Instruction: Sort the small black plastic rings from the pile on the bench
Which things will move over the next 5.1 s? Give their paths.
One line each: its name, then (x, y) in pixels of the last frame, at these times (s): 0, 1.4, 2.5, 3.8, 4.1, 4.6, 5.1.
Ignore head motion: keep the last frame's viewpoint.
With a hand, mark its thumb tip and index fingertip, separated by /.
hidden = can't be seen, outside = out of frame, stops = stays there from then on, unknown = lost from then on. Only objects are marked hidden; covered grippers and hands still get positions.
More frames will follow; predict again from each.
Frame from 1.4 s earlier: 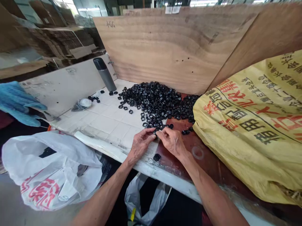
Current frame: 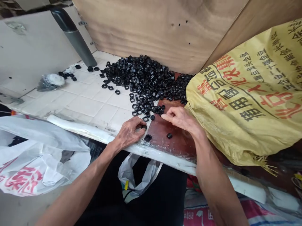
black plastic ring cap: (141, 127) (142, 136) stops
left hand: (146, 128)/(147, 126) (147, 119)/(149, 115) stops
right hand: (162, 118)/(169, 122) (152, 123)/(152, 119) (153, 121)/(149, 119) (152, 120)/(151, 121) (153, 119)/(152, 124) (152, 121)/(151, 120) (152, 121)/(150, 120)

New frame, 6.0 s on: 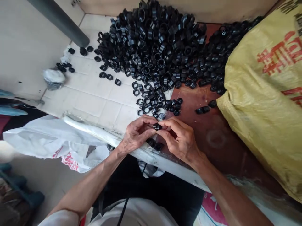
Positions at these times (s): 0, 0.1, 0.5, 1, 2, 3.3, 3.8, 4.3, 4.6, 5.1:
black plastic ring cap: (157, 127) (157, 128) (151, 141) (153, 143) (144, 159) stops
left hand: (155, 133)/(156, 125) (156, 133)/(156, 126) (156, 139)/(156, 128) (155, 139)/(157, 133) (133, 121)/(130, 112) (150, 141)/(151, 129) (150, 142)/(152, 131) (149, 140)/(150, 128) stops
right hand: (161, 131)/(157, 127) (162, 131)/(158, 127) (158, 134)/(159, 130) (159, 136)/(161, 134) (160, 137)/(149, 129) (155, 133)/(153, 131) (155, 134)/(153, 130) (155, 134)/(155, 134) (155, 133)/(156, 135) (156, 132)/(154, 129)

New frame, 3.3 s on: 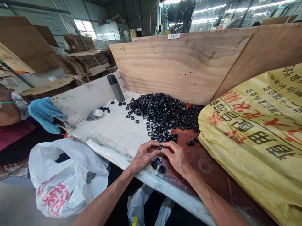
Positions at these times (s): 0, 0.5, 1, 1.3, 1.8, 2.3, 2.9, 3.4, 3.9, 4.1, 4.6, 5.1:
black plastic ring cap: (160, 148) (161, 147) (159, 146) (159, 146) (160, 146) (159, 146) (160, 147) (163, 158) stops

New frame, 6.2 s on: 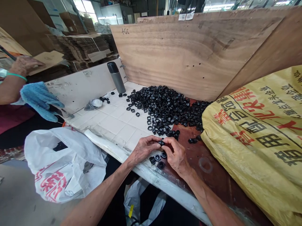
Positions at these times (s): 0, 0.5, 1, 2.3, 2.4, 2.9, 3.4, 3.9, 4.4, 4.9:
black plastic ring cap: (161, 143) (161, 144) (162, 142) hidden hidden hidden (154, 156) stops
left hand: (162, 146)/(162, 140) (162, 145)/(162, 141) (162, 144)/(162, 140) (164, 147)/(162, 149) (164, 145)/(163, 141) (161, 145)/(162, 147) (161, 144)/(160, 137) (162, 145)/(161, 139) (163, 146)/(163, 142) (163, 146)/(163, 142)
right hand: (165, 145)/(164, 143) (165, 145)/(161, 143) (163, 146)/(163, 150) (172, 141)/(175, 145) (176, 139)/(177, 139) (170, 141)/(169, 140) (166, 143)/(164, 140) (167, 143)/(161, 140) (166, 142)/(166, 140) (167, 143)/(163, 148)

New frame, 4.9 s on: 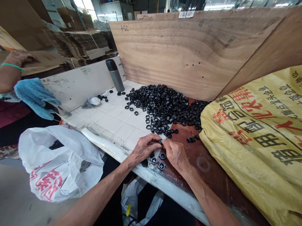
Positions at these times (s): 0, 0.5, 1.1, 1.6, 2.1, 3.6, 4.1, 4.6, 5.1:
black plastic ring cap: (160, 142) (160, 140) (161, 142) (160, 142) (160, 141) (160, 157) stops
right hand: (165, 142)/(162, 146) (165, 142)/(164, 147) (165, 141)/(164, 147) (164, 141)/(163, 145) (163, 143)/(162, 143) (166, 140)/(167, 139) (167, 141)/(165, 137) (167, 140)/(165, 137) (166, 141)/(165, 140)

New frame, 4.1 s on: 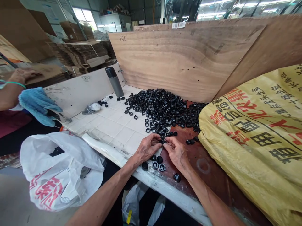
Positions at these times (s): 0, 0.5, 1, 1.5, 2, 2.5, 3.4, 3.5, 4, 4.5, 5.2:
black plastic ring cap: (161, 141) (162, 141) (163, 142) (163, 141) (162, 142) (164, 144) (162, 140) (163, 141) (163, 140) (163, 145) (167, 158)
left hand: (161, 144)/(161, 138) (162, 144)/(163, 139) (162, 144)/(163, 140) (164, 144)/(165, 140) (163, 144)/(165, 140) (164, 147)/(166, 142) (162, 142)/(163, 138) (162, 143)/(164, 139) (163, 142)/(164, 139) (163, 147)/(165, 145) (158, 138)/(159, 136)
right hand: (166, 143)/(164, 140) (166, 142)/(163, 140) (165, 143)/(164, 142) (165, 143)/(165, 142) (166, 142)/(164, 142) (168, 139)/(166, 146) (165, 143)/(165, 146) (164, 143)/(165, 146) (165, 144)/(165, 146) (164, 144)/(165, 147) (170, 144)/(168, 142)

